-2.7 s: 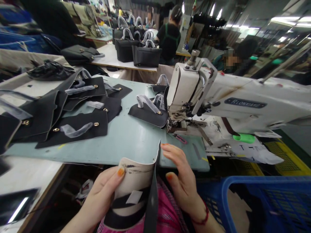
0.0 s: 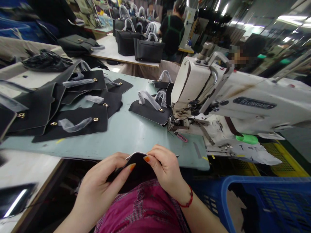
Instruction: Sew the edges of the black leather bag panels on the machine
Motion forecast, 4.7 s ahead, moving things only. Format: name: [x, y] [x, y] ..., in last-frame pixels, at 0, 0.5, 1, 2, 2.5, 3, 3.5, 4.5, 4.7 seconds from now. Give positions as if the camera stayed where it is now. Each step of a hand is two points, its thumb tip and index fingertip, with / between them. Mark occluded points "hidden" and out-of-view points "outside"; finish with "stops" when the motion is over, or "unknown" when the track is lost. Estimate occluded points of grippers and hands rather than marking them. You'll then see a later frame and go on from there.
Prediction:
black leather bag panel with wrapped handle: [138, 170] [124, 147] [130, 162] [157, 123] [157, 122] [157, 114] [157, 117] [155, 116] [154, 115]
left hand: [128, 167]/[129, 170] [129, 182]/[140, 177] [126, 180]/[134, 177] [163, 117]/[162, 119] [164, 117]/[162, 119] [166, 121]/[165, 121] [166, 121]/[164, 120] [163, 120]/[162, 120] [164, 120]/[161, 121]
right hand: [147, 156]/[144, 163] [163, 156]/[148, 161] [145, 183]/[152, 191] [171, 124]/[167, 134] [171, 124]/[167, 133] [170, 124]/[167, 133] [170, 125]/[165, 135] [167, 123]/[161, 130] [167, 123]/[161, 131]

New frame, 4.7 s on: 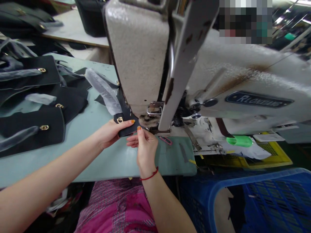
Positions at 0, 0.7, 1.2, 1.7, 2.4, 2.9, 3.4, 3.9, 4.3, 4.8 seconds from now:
black leather bag panel with wrapped handle: [124, 116] [112, 123] [109, 138] [107, 138] [107, 138] [107, 138] [103, 139] [99, 141] [99, 143] [101, 135]
black leather bag panel with wrapped handle: [102, 99] [102, 99] [102, 99] [121, 106] [118, 99] hidden hidden hidden hidden hidden
pink thread snips: [165, 140] [165, 140] hidden hidden [131, 123] [169, 149] stops
left hand: [135, 124]/[133, 124] [138, 134]/[135, 132] [147, 153]/[151, 150] [123, 113]/[133, 107] [100, 104]/[113, 89] unknown
right hand: [140, 127]/[132, 138] [145, 130]/[144, 145] [163, 137]/[158, 140] [170, 143]/[167, 142] [134, 130]/[138, 131] [170, 154]/[169, 151] [148, 140]/[143, 142] [144, 140]/[143, 150] [145, 138]/[149, 150] [144, 140]/[148, 153]

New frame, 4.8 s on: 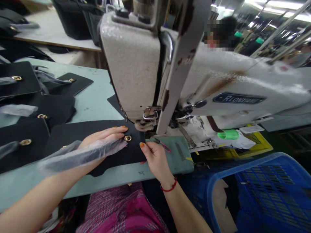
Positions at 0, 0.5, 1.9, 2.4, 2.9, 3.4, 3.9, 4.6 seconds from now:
black leather bag panel with wrapped handle: [95, 144] [96, 145] [86, 145] [97, 145] [107, 138] [105, 139] [103, 139] [102, 138]
right hand: [141, 144]/[146, 156] [140, 151]/[141, 161] [141, 148]/[141, 157] [140, 137]/[140, 147] [140, 132]/[140, 146] [141, 134]/[140, 145] [141, 137]/[141, 147] [143, 163]/[143, 171]

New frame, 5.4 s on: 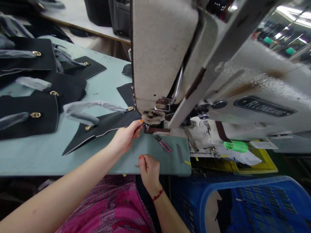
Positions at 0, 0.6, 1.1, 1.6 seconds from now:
black leather bag panel with wrapped handle: [102, 128] [113, 147] [112, 150] [129, 174]
left hand: [142, 122]/[137, 130] [145, 133]/[148, 142] [135, 115]/[140, 109] [143, 126]/[146, 118]
right hand: [143, 157]/[139, 163] [147, 154]/[144, 160] [137, 128]/[137, 143] [141, 132]/[147, 146]

